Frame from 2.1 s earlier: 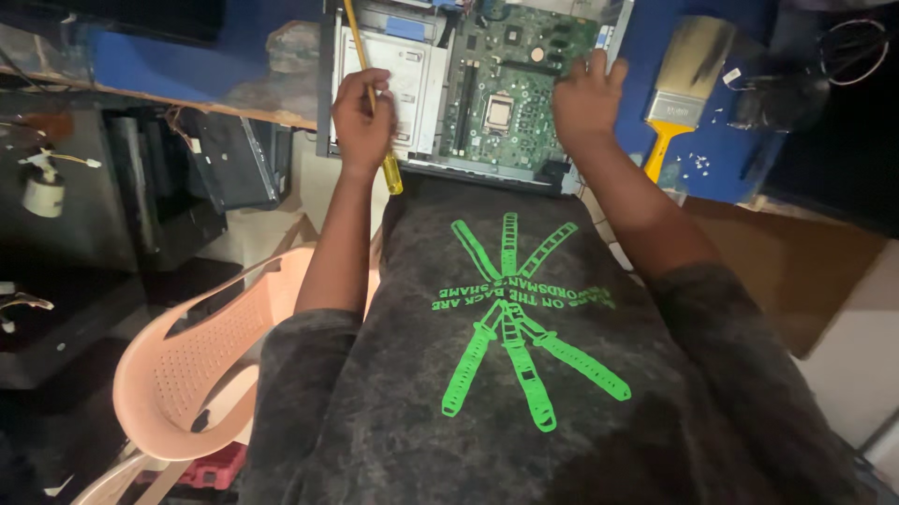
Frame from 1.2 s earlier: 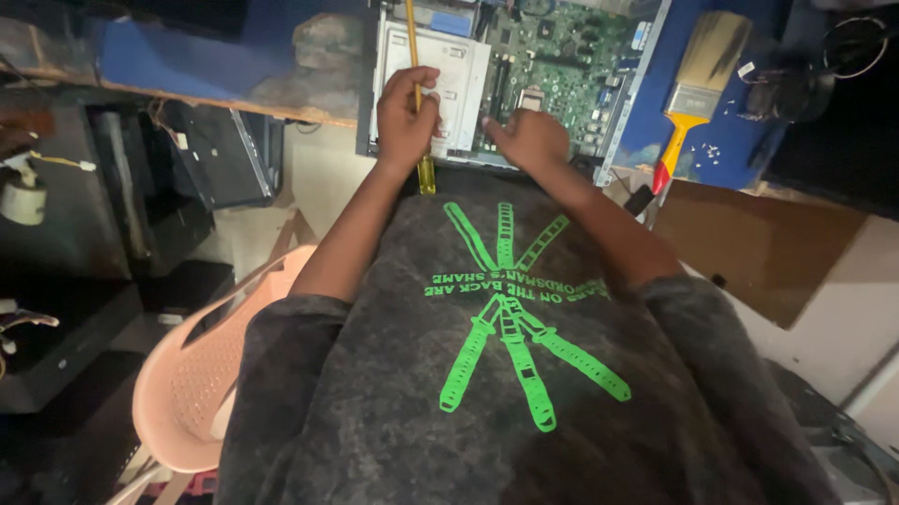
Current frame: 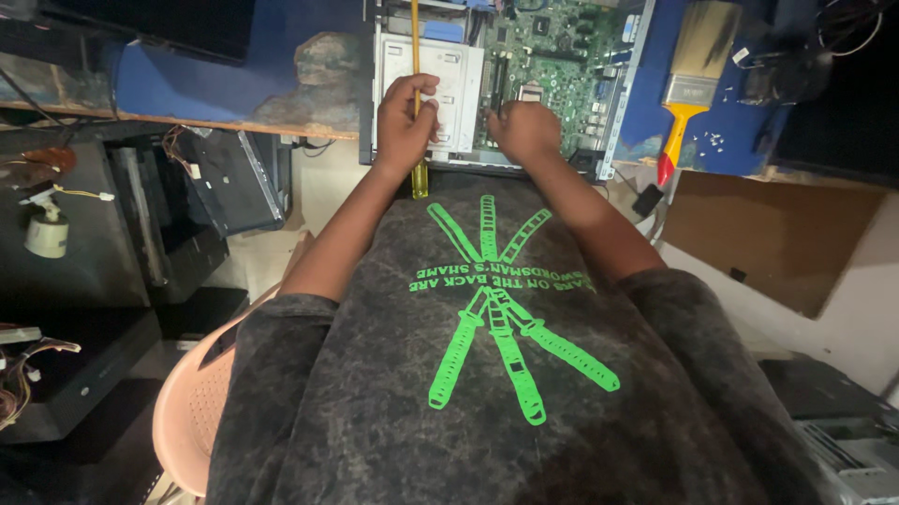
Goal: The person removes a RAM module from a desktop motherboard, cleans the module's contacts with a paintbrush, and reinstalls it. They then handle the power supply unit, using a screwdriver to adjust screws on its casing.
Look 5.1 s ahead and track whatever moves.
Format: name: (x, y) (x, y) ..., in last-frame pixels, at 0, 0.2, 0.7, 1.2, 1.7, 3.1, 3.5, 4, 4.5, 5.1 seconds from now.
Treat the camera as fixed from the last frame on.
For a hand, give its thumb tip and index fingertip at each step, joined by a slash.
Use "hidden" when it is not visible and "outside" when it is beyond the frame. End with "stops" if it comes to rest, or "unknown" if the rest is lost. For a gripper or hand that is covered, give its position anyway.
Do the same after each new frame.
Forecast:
yellow-handled long screwdriver: (417, 98) (415, 100) (422, 95) (427, 93) (439, 86) stops
left hand: (432, 103)/(436, 83) (429, 106)/(433, 85) (436, 105)/(441, 83) (439, 107)/(445, 84) (450, 98)/(457, 78) stops
right hand: (488, 116)/(507, 126) (487, 122)/(505, 131) (498, 115)/(527, 125) (607, 66)/(661, 40) (615, 62)/(668, 36) (509, 110)/(523, 110) (509, 106)/(524, 107) (559, 82)/(572, 79) (615, 71)/(621, 62) (616, 70)/(620, 60)

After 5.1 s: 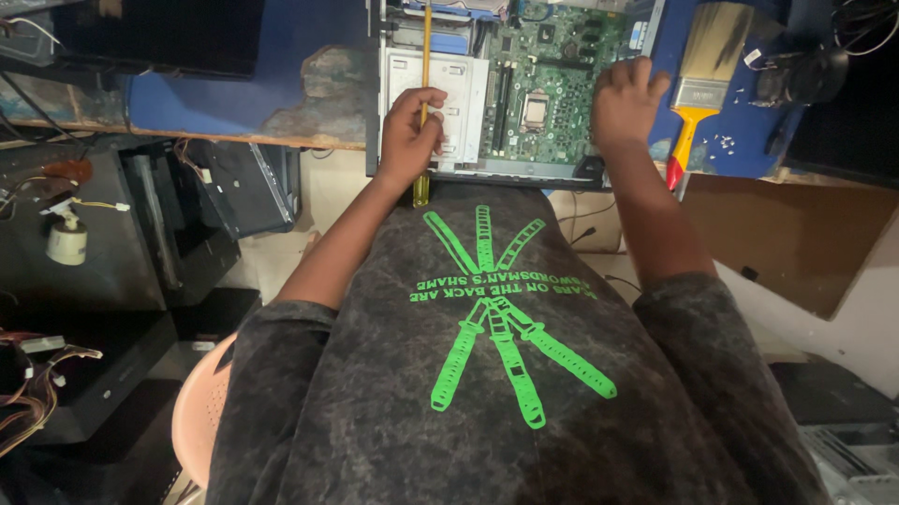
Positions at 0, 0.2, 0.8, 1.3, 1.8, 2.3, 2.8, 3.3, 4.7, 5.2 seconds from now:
yellow-handled long screwdriver: (426, 107) (425, 107) (447, 104) (627, 134) (689, 120) (703, 116) (696, 115) (696, 116) (690, 138) (691, 136)
left hand: (437, 117)/(444, 98) (437, 118)/(443, 100) (470, 110)/(466, 104) (651, 120)/(659, 96) (604, 149)/(597, 118) (588, 130)/(586, 115) stops
right hand: (607, 89)/(611, 78) (606, 88)/(607, 80) (607, 148)/(611, 141) (631, 217)/(630, 198) (683, 173)/(688, 167) (694, 162)/(701, 160) (692, 158)/(696, 164) (691, 161)/(697, 168) (671, 167)/(679, 169) (668, 166)/(677, 169)

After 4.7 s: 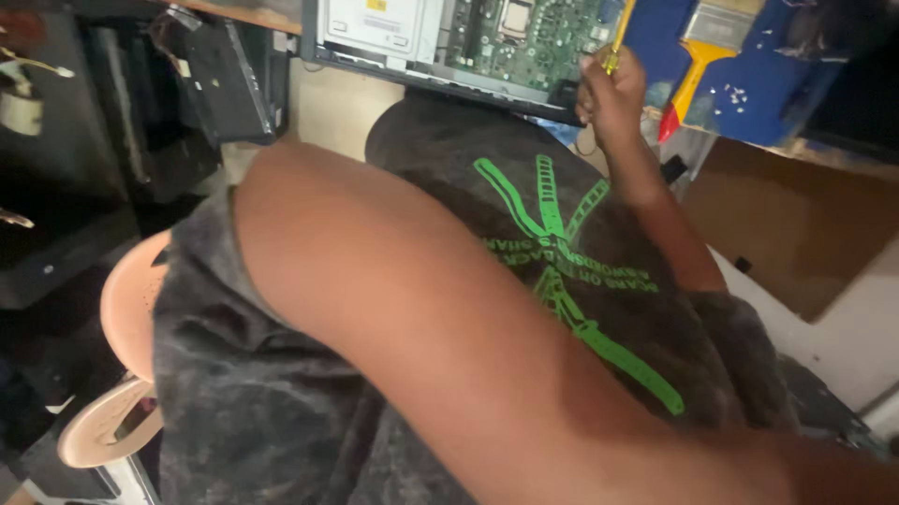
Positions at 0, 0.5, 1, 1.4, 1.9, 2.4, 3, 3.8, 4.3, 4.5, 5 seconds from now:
yellow-handled long screwdriver: (620, 31) (620, 27) (682, 25) (670, 5) outside stops
right hand: (586, 62)/(596, 67) (581, 58)/(593, 66) (654, 60)/(650, 60) (642, 46)/(656, 40) outside outside outside outside outside outside outside

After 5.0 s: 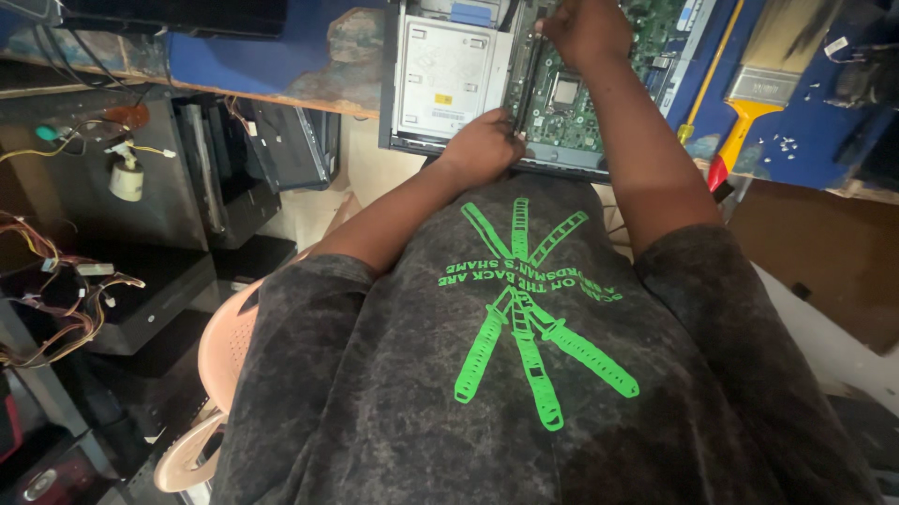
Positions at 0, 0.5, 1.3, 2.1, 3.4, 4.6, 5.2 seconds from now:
paintbrush with yellow and red handle: (763, 88) (763, 88) (763, 88) (763, 88) (763, 88) (764, 94) (789, 99)
green RAM module: (528, 81) (527, 85) (495, 126) (501, 179) (485, 200) (581, 152) (572, 115)
left hand: (511, 161)/(511, 155) (509, 161)/(514, 153) (436, 165)/(442, 150) (451, 171)/(460, 156) (434, 225)/(449, 200) (578, 205)/(581, 190) (574, 182)/(573, 162)
right hand: (536, 27)/(559, 30) (539, 31)/(563, 30) (523, 112)/(530, 112) (491, 209)/(488, 197) (487, 249)/(486, 234) (752, 164)/(787, 158) (760, 187)/(772, 181)

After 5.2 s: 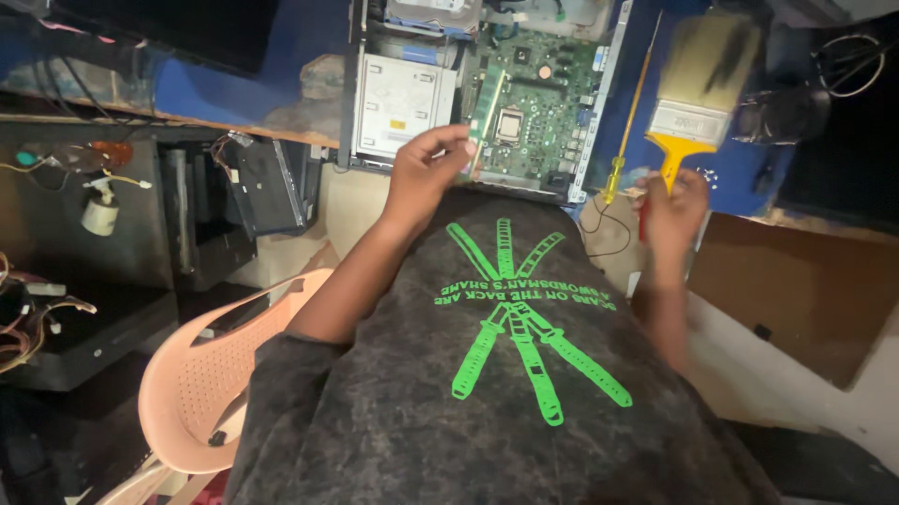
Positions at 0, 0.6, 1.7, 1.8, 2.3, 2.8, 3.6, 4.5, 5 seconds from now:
paintbrush with yellow and red handle: (688, 123) (615, 142) (586, 177) (582, 182) (641, 142) (690, 131) (737, 47) stops
green RAM module: (485, 115) (481, 105) (512, 166) (501, 154) (507, 148) (467, 129) (427, 106) (431, 85) (420, 149)
green RAM module: (478, 113) (478, 113) (478, 113) (478, 113) (478, 113) (478, 113) (478, 113) (509, 57) (536, 8)
left hand: (471, 151)/(471, 136) (471, 133)/(470, 121) (461, 165)/(473, 154) (452, 151)/(461, 142) (460, 152)/(465, 145) (450, 155)/(451, 134) (425, 135)/(423, 122) (433, 116)/(429, 99) (437, 164)/(432, 148)
right hand: (654, 176)/(665, 172) (621, 192)/(632, 181) (615, 214)/(622, 190) (616, 222)/(623, 202) (644, 187)/(637, 173) (659, 174)/(675, 157) (584, 122)/(593, 106) (519, 45)/(526, 21) (508, 7)/outside

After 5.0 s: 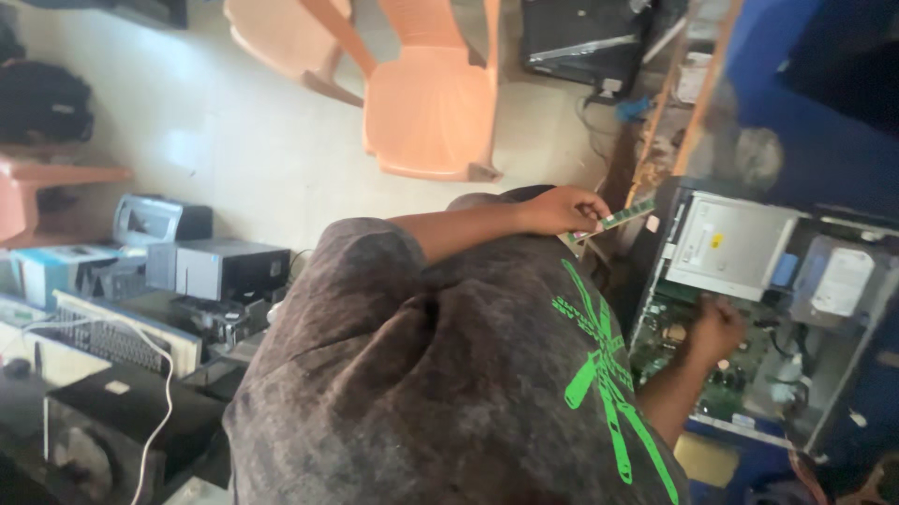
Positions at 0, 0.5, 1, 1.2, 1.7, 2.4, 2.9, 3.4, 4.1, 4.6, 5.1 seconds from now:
green RAM module: (620, 217) (621, 262) (631, 299) (653, 288) (683, 232) (665, 240) (630, 267) (624, 298) (628, 289) stops
green RAM module: (691, 299) (676, 324) (650, 380) (648, 378) (669, 267) (693, 224) stops
left hand: (607, 231)/(617, 226) (596, 271)/(607, 262) (609, 299)/(620, 296) (622, 290)/(633, 289) (654, 228)/(666, 225) (659, 217)/(666, 222) (635, 253)/(648, 265) (682, 220)/(716, 217) (666, 208)/(691, 205) stops
right hand: (708, 286)/(714, 289) (704, 345)/(708, 348) (662, 403)/(660, 396) (660, 404)/(658, 396) (681, 300)/(678, 295) (669, 272)/(683, 271) (620, 276)/(631, 274) (614, 291)/(621, 298) (628, 287)/(624, 294) stops

